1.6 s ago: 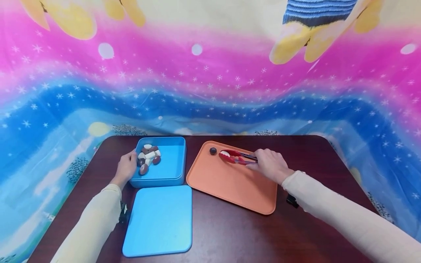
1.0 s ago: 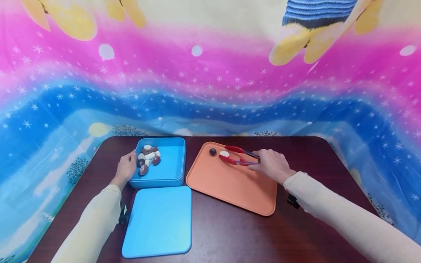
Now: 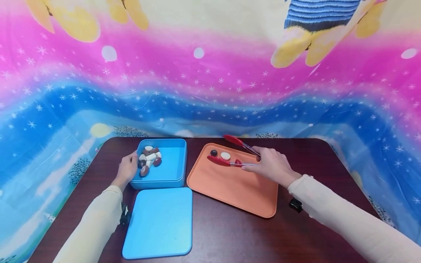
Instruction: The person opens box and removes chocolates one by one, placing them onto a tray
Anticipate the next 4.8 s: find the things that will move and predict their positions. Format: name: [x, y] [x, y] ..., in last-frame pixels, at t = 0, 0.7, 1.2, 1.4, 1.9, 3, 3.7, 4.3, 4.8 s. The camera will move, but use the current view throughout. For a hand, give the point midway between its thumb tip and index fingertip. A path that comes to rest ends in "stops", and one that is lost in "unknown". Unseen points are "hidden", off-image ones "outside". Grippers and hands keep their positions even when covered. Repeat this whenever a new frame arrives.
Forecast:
red kitchen tongs: [241, 156] [224, 158] [213, 161] [209, 161] [198, 161] [177, 167] [177, 166] [175, 165] [180, 164]
right hand: [248, 158] [233, 161] [219, 165] [214, 164] [205, 164] [184, 172] [183, 173] [182, 172] [188, 168]

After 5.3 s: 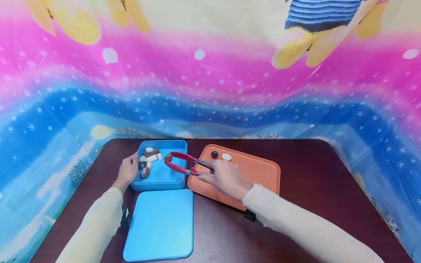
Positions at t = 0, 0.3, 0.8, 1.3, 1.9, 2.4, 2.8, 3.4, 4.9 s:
red kitchen tongs: [191, 166] [204, 168] [219, 169] [229, 171] [235, 171] [238, 174] [238, 175] [239, 176] [223, 170]
brown rounded chocolate: [168, 158] [178, 160] [193, 161] [203, 163] [211, 162] [214, 166] stops
right hand: [200, 172] [211, 173] [226, 175] [235, 176] [242, 177] [245, 179] [244, 180] [246, 180] [229, 173]

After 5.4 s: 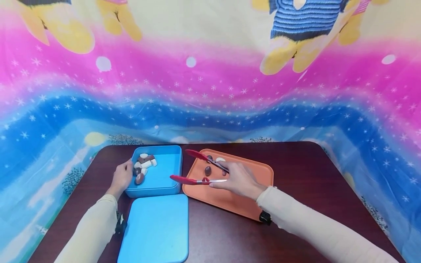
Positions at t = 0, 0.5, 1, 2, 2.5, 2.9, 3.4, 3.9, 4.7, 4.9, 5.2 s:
red kitchen tongs: [208, 171] [197, 171] [188, 170] [174, 167] [174, 165] [171, 166] [171, 166] [173, 166] [177, 169] [180, 170] [185, 170]
right hand: [214, 174] [203, 174] [196, 179] [181, 169] [180, 169] [178, 174] [178, 173] [180, 172] [186, 176] [189, 178] [193, 179]

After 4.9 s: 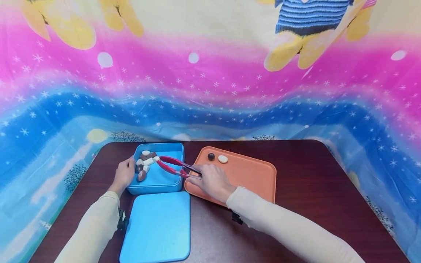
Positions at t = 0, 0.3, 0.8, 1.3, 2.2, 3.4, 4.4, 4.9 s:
red kitchen tongs: [182, 168] [186, 168] [200, 174] [213, 179] [239, 185] [265, 185] [268, 184] [270, 181]
white triangular chocolate: [157, 159] [160, 160] [170, 163] [181, 167] [207, 169] [236, 170] [239, 168] [239, 166]
right hand: [191, 176] [195, 177] [208, 180] [222, 184] [246, 190] [275, 191] [276, 190] [281, 187]

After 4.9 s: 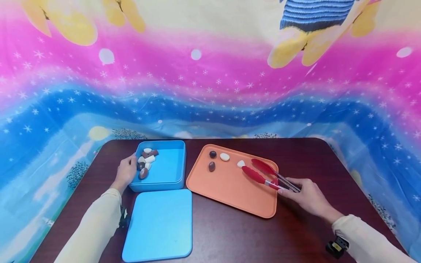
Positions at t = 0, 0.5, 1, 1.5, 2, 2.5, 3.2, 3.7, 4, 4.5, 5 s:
red kitchen tongs: [272, 179] [269, 177] [260, 174] [250, 171] [240, 172] [229, 172] [205, 165] [190, 166] [185, 166] [175, 170] [168, 172]
right hand: [283, 185] [278, 181] [269, 179] [258, 180] [246, 176] [237, 176] [214, 170] [198, 176] [190, 172] [182, 177] [181, 178]

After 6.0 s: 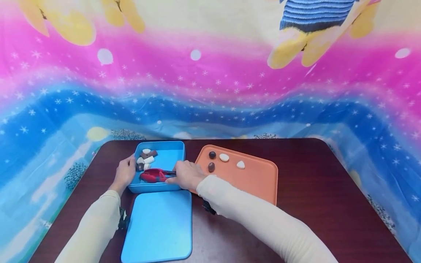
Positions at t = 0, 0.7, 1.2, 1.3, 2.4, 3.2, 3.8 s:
red kitchen tongs: [162, 175] [167, 171] [172, 166] [174, 166] [194, 164] [213, 166] [235, 171]
brown oblong chocolate: [143, 176] [147, 169] [152, 161] [154, 161] [170, 157] [188, 156] [206, 160]
right hand: [170, 181] [177, 180] [182, 171] [183, 170] [202, 170] [223, 170] [244, 176]

